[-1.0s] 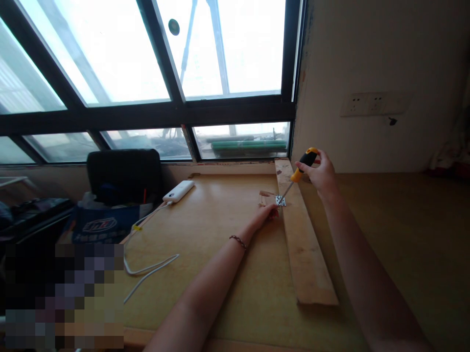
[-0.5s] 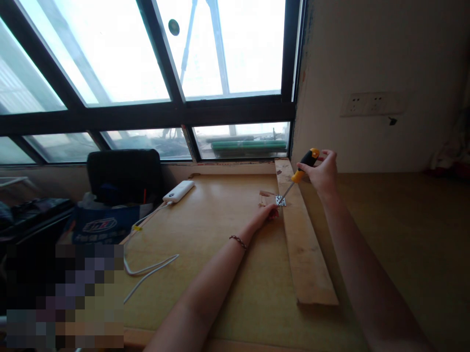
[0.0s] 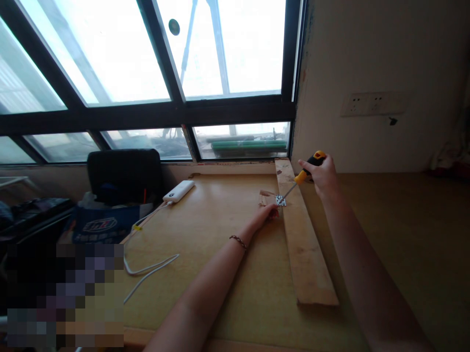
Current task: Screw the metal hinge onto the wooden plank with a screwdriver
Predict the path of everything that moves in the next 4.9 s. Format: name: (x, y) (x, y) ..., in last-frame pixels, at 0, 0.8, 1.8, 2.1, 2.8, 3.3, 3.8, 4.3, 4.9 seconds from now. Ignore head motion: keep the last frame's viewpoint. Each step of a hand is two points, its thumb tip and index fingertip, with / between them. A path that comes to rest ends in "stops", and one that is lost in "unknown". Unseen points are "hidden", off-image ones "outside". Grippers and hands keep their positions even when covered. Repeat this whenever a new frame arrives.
black and yellow screwdriver: (304, 173) (299, 170) (302, 172) (302, 171) (299, 171) (299, 170) (302, 170) (303, 169) (320, 198)
right hand: (302, 160)/(314, 154) (304, 160)/(319, 154) (302, 160)/(313, 151) (305, 160)/(316, 150) (305, 158)/(316, 150) (305, 159)/(310, 154) (306, 159)/(315, 152) (303, 159)/(318, 154) (313, 185)/(316, 181)

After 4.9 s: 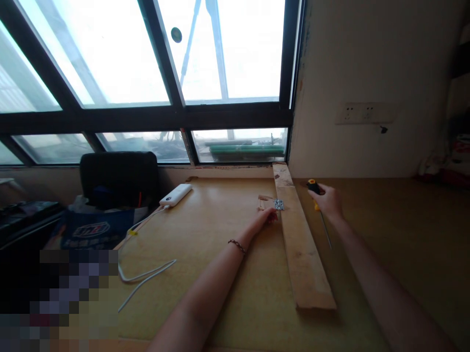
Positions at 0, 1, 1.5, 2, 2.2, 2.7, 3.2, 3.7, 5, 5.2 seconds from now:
black and yellow screwdriver: (317, 202) (325, 218) stops
right hand: (310, 190)/(313, 186) (282, 218)/(288, 189) (275, 214)/(275, 198) (273, 214)/(275, 197) (276, 211)/(276, 197) (274, 212)/(276, 197) stops

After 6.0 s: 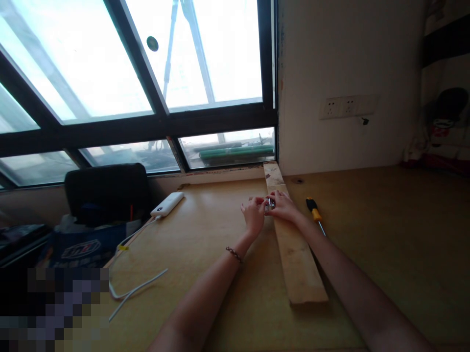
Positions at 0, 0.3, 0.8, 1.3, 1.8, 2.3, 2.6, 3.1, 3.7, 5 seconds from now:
black and yellow screwdriver: (315, 212) (315, 212) (315, 212) (315, 212) (315, 212) (315, 212) (315, 212) (315, 212) (315, 212) (283, 172)
small dark screw: hidden hidden hidden (231, 214) (226, 215) (221, 217) stops
left hand: (266, 201)/(265, 203) (269, 207)/(268, 204) (264, 204)/(264, 203) (231, 211)/(230, 209) (220, 217)/(221, 217) (219, 216)/(215, 213) (252, 216)/(248, 220) (271, 205)/(274, 203) (268, 206)/(270, 204) (269, 205)/(269, 205)
right hand: (265, 214)/(267, 198) (265, 213)/(267, 197) (265, 214)/(267, 197) (266, 214)/(267, 197) (266, 214)/(267, 197) (266, 214)/(267, 197) (266, 214)/(267, 197) (268, 212)/(267, 197) (273, 202)/(275, 187) (277, 173)/(282, 173)

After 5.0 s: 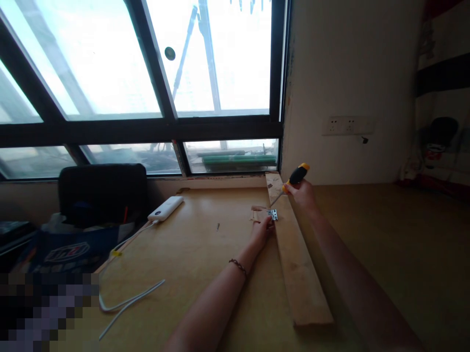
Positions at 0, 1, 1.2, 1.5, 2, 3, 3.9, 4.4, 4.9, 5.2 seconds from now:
right hand: (282, 184)/(287, 184) (284, 186)/(288, 184) (284, 186)/(288, 184) (285, 186)/(289, 184) (280, 187)/(287, 188) (283, 183)/(292, 183) (288, 181)/(295, 176) (292, 179)/(301, 175) (295, 175)/(303, 172) (298, 177)/(302, 167)

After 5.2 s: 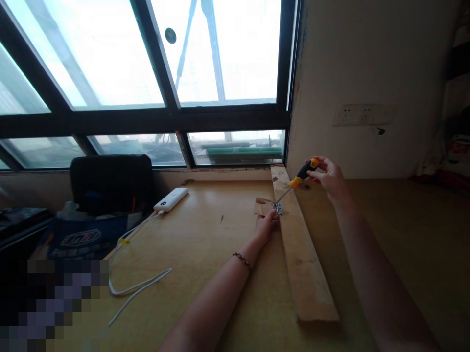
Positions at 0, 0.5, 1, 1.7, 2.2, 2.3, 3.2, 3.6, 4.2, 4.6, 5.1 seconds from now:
black and yellow screwdriver: (299, 179) (298, 179) (303, 183) (307, 183) (308, 183) (309, 185) (298, 178) (296, 178) (298, 178) stops
right hand: (307, 170)/(311, 160) (306, 169)/(315, 156) (302, 171)/(319, 159) (308, 172)/(321, 168) (311, 173)/(320, 170) (311, 173)/(321, 171) (304, 167)/(311, 160) (304, 169)/(312, 157) (304, 169)/(312, 157) (301, 170)/(313, 158) (299, 169)/(312, 165)

